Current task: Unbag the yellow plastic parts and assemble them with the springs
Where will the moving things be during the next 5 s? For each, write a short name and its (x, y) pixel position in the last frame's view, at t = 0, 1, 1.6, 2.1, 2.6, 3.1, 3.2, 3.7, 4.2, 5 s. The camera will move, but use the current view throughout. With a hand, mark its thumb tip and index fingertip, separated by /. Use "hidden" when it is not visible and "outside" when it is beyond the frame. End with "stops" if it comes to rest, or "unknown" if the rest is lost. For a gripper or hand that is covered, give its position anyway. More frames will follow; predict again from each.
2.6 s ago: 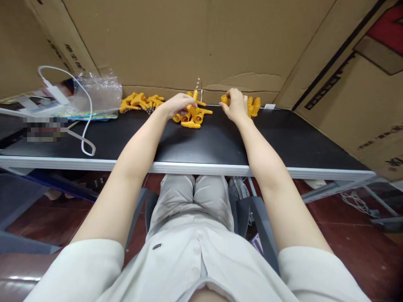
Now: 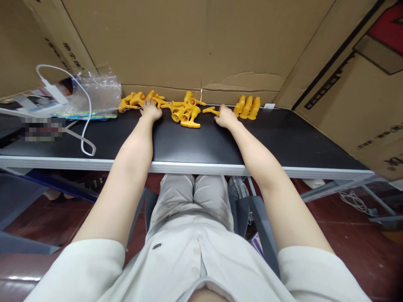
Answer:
yellow T-handle corkscrew: (210, 110) (191, 98) (194, 102) (196, 104) (195, 105) (158, 95) (154, 95) (150, 101) (148, 94) (150, 99)
yellow plastic sleeve: (219, 113) (205, 102) (207, 104) (209, 104) (216, 102) (231, 102) (231, 102) (229, 106) (228, 108) (226, 109)
left hand: (161, 111)/(155, 99) (188, 106)/(194, 94) (190, 108)/(193, 100) (192, 110)/(193, 103) (190, 112)/(189, 109) (164, 100)/(163, 94) (161, 100)/(157, 93) (163, 105)/(158, 97) (158, 100)/(154, 90) (165, 97)/(157, 98)
right hand: (216, 118)/(219, 110) (204, 106)/(202, 101) (207, 108)/(204, 99) (209, 104)/(205, 98) (217, 103)/(212, 95) (227, 101)/(229, 98) (228, 103)/(229, 97) (230, 111)/(230, 104) (231, 110)/(230, 101) (225, 113)/(228, 103)

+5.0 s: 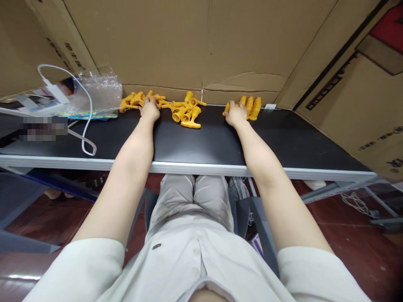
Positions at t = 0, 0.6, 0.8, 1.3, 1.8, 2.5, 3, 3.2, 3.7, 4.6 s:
yellow T-handle corkscrew: (191, 124) (191, 124) (191, 124) (191, 124) (191, 124) (197, 126) (205, 130) (205, 130) (204, 122) (207, 121)
yellow plastic sleeve: (196, 112) (196, 112) (196, 112) (196, 112) (196, 112) (204, 111) (208, 118) (208, 118) hidden hidden
left hand: (166, 97)/(158, 99) (165, 111)/(156, 99) (165, 107)/(160, 98) (178, 99)/(181, 95) (192, 107)/(197, 103) (195, 114)/(203, 108) (210, 127)/(212, 117) (210, 134)/(213, 117) (210, 125)/(208, 117) (208, 122)/(210, 123)
right hand: (226, 114)/(229, 103) (230, 111)/(227, 100) (228, 111)/(223, 110) (229, 113)/(225, 108) (228, 116)/(229, 103) (213, 116)/(209, 102) (215, 117)/(207, 108) (217, 115)/(213, 110) (222, 112)/(221, 107) (219, 107)/(218, 100)

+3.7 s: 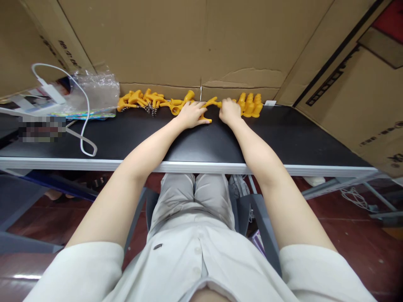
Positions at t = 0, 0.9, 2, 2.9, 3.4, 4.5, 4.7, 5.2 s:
yellow T-handle corkscrew: (212, 102) (206, 95) (192, 96) (194, 102) (194, 102) (171, 91) (169, 91) (158, 79)
yellow plastic sleeve: (221, 105) (218, 101) (208, 100) (208, 105) (209, 104) (227, 101) (228, 104) (233, 103)
left hand: (209, 123)/(207, 115) (208, 120)/(210, 121) (190, 102)/(195, 92) (191, 107)/(194, 96) (192, 106)/(194, 96) (178, 95)/(178, 89) (176, 99)/(176, 90) (174, 100)/(167, 75)
right hand: (222, 109)/(221, 105) (218, 105)/(217, 97) (206, 103)/(205, 96) (205, 107)/(204, 104) (206, 107)/(204, 100) (221, 100)/(221, 102) (225, 104)/(226, 100) (234, 112)/(233, 102)

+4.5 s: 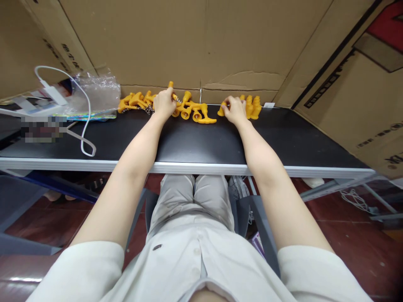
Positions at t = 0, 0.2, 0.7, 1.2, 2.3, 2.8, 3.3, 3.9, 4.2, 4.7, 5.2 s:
yellow T-handle corkscrew: (171, 93) (170, 93) (159, 81) (144, 89) (149, 96) stops
yellow T-handle corkscrew: (207, 120) (207, 120) (207, 120) (207, 120) (202, 106) (197, 102) stops
yellow plastic sleeve: (204, 109) (204, 109) (204, 109) (204, 109) (214, 107) (211, 105) (213, 103) (212, 105) stops
left hand: (178, 97)/(178, 92) (176, 101)/(176, 92) (174, 102)/(167, 78) (168, 108)/(155, 89) (201, 111)/(203, 99) (194, 109)/(197, 97) (194, 108)/(196, 95) (194, 110)/(196, 97) (192, 109)/(195, 98) (192, 110)/(195, 97) (191, 109)/(193, 100)
right hand: (220, 102)/(221, 104) (224, 106)/(225, 102) (234, 114)/(232, 104) (217, 112)/(215, 101) (212, 107)/(207, 107) (207, 107)/(205, 101) (210, 105)/(207, 99) (208, 109)/(206, 101) (209, 108)/(207, 102) (210, 110)/(207, 103) (210, 109)/(207, 106)

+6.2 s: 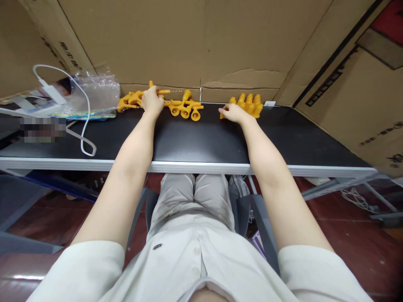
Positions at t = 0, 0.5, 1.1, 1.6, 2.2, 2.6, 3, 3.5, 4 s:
yellow T-handle corkscrew: (156, 91) (139, 86) (134, 91) (144, 90) (152, 93) (156, 95) stops
yellow T-handle corkscrew: (196, 107) (196, 107) (196, 107) (196, 107) (196, 107) (200, 108) (205, 101) (191, 97) (194, 102)
yellow plastic sleeve: (195, 115) (195, 115) (195, 115) (195, 115) (202, 111) (211, 113) (216, 103) (207, 98) (208, 104)
left hand: (163, 98)/(161, 90) (150, 85)/(145, 87) (156, 98)/(143, 94) (157, 101)/(151, 93) (162, 102)/(158, 95) (166, 102)/(161, 97) (167, 103)/(163, 91) (190, 106)/(195, 91) (191, 107)/(194, 95)
right hand: (220, 111)/(221, 114) (223, 114)/(230, 108) (231, 112)/(239, 102) (220, 99)/(226, 97) (199, 115)/(198, 115) (211, 117)/(212, 113) (216, 105)/(217, 104) (207, 102)/(203, 93) (208, 107)/(206, 102)

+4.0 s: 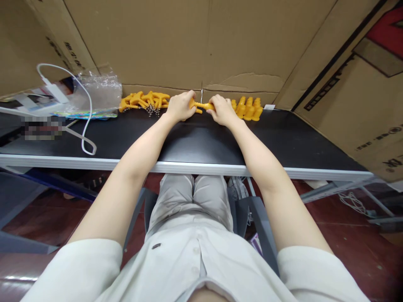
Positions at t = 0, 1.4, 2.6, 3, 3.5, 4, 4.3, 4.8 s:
yellow T-handle corkscrew: (195, 104) (198, 104) (149, 95) stops
yellow plastic sleeve: (209, 107) (214, 104) (241, 111) (238, 114) hidden hidden hidden hidden
yellow plastic sleeve: (224, 121) (224, 121) (224, 121) (224, 121) (224, 121) (222, 119) (236, 105) (247, 114)
left hand: (192, 108)/(195, 97) (195, 109)/(196, 101) (154, 99)/(149, 98) (151, 91)/(150, 92) (164, 107)/(151, 95) (163, 107)/(152, 99) (164, 109)/(150, 96) (162, 107)/(160, 106)
right hand: (209, 109)/(207, 104) (211, 105)/(209, 99) (240, 110)/(244, 105) (236, 114)/(245, 102) (226, 108)/(229, 106) (218, 121)/(223, 114) (234, 107)/(238, 105) (241, 111)/(248, 106)

